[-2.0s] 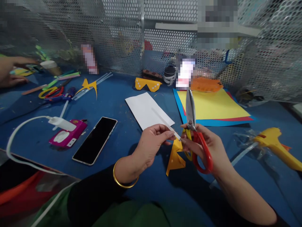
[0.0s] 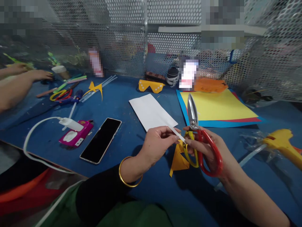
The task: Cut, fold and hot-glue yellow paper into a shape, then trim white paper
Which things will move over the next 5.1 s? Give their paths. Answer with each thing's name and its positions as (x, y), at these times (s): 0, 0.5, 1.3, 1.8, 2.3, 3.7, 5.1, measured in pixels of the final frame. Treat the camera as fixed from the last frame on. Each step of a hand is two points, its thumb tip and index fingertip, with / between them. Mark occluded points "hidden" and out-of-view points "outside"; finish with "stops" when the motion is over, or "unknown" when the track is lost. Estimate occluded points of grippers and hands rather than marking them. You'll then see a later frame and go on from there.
thin gold and white paper strip: (172, 129) (171, 127) (170, 126) (168, 125) (167, 125) (166, 124) (170, 125)
left hand: (181, 136)/(182, 133) (180, 135)/(180, 131) (183, 136)/(182, 133) (184, 138)/(181, 131) (183, 136)/(183, 133) (185, 133)/(180, 138) (176, 123)/(176, 126)
right hand: (183, 141)/(184, 130) (185, 141)/(187, 128) (185, 140)/(189, 129) (185, 141)/(190, 128) (183, 143)/(185, 130) stops

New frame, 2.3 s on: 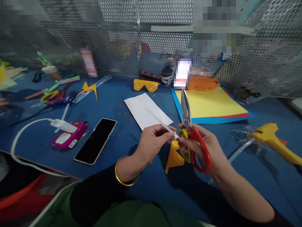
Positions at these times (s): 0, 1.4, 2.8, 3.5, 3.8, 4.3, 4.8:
scissors with red and yellow handles: (189, 131) (190, 133) (193, 133) (194, 131) (192, 132) (194, 133) (196, 129)
left hand: (177, 133)/(177, 131) (178, 130)/(174, 136) (169, 121)/(169, 124) (167, 121)/(164, 127) (170, 124)/(167, 130) (182, 138)/(184, 134) (178, 132)/(177, 133)
right hand: (176, 141)/(179, 128) (176, 138)/(179, 128) (179, 137)/(179, 128) (179, 135)/(181, 127) (177, 135)/(180, 127) (180, 135)/(179, 129) (180, 137)/(183, 125)

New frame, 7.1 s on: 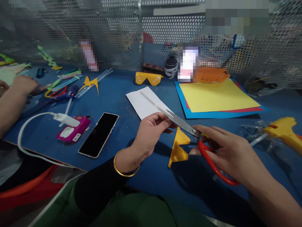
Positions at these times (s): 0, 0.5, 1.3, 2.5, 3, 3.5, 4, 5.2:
scissors with red and yellow handles: (199, 136) (199, 137) (197, 137) (196, 137) (196, 137) (204, 129) (203, 132) (199, 130)
thin gold and white paper strip: (158, 108) (158, 108) (159, 107) (159, 107) (159, 107) (162, 110) (163, 111) (184, 142)
left hand: (175, 119)/(173, 121) (174, 119)/(172, 121) (174, 119)/(172, 120) (171, 116)/(170, 119) (171, 115)/(169, 119) (172, 115)/(170, 121) (171, 117)/(169, 123) (192, 138)/(184, 139)
right hand: (192, 148)/(192, 130) (191, 149)/(191, 131) (193, 146)/(192, 129) (189, 149)/(189, 132) (189, 148)/(187, 133) (197, 135)/(199, 125) (204, 136)/(205, 131) (180, 144)/(185, 152)

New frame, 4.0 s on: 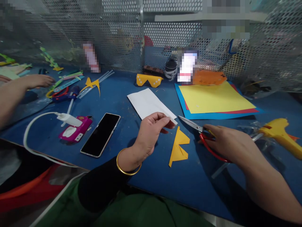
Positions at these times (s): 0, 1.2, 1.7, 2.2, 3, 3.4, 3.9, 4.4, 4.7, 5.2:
thin gold and white paper strip: (164, 112) (184, 141) (181, 140) (183, 132) (187, 133) (186, 133) (192, 142) (191, 143) (192, 140) (192, 142)
left hand: (171, 117)/(170, 123) (192, 137)/(184, 139) (189, 132)/(181, 136) (191, 137)/(186, 138) (192, 137)/(191, 145) (190, 138)/(191, 144) (188, 145)/(192, 153) (191, 147)/(193, 151) (189, 146)/(190, 153) (188, 145)/(190, 152)
right hand: (203, 136)/(204, 132) (181, 143)/(185, 151) (188, 144)/(181, 143) (186, 147)/(183, 148) (187, 139)/(192, 145) (187, 140)/(192, 147) (193, 137)/(195, 137) (193, 136)/(196, 143) (201, 132)/(198, 134) (196, 137)/(197, 143)

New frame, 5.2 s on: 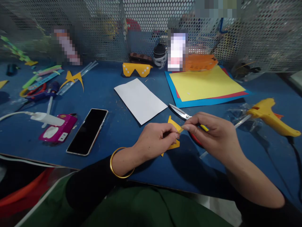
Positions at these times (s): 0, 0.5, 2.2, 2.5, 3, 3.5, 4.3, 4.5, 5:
scissors with red and yellow handles: (188, 118) (188, 118) (200, 111) (206, 117) (200, 128) (200, 126) (207, 117) (192, 117) (188, 118)
thin gold and white paper strip: (181, 131) (176, 120) (163, 108) (162, 105) (159, 103) (163, 108) (164, 108) (165, 108) (176, 117)
left hand: (177, 134)/(179, 141) (176, 125)/(171, 121) (166, 110)/(164, 117) (163, 108)/(162, 111) (161, 106)/(160, 108) (165, 112)/(163, 112) (165, 113)/(164, 113) (166, 113)/(165, 114) (172, 122)/(174, 123)
right hand: (184, 124)/(186, 131) (188, 122)/(191, 129) (192, 119)/(192, 111) (231, 110)/(195, 125) (233, 110)/(199, 143) (219, 108)/(188, 137) (200, 112)/(190, 121) (188, 121)/(195, 114) (192, 120)/(193, 118)

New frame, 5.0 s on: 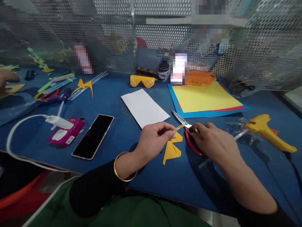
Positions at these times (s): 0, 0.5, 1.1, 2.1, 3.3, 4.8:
thin gold and white paper strip: (179, 127) (183, 137) (181, 141) (180, 140) (181, 138) (137, 107)
white paper sheet: (144, 108) (144, 108) (144, 108) (144, 108) (144, 108) (148, 130)
left hand: (175, 131)/(177, 132) (179, 137)/(185, 139) (182, 132)/(184, 139) (183, 138)/(185, 144) (182, 138)/(182, 143) (141, 109)/(142, 112)
right hand: (194, 130)/(194, 129) (182, 134)/(186, 136) (188, 129)/(189, 133) (186, 129)/(187, 134) (183, 132)/(184, 136) (162, 151)/(155, 141)

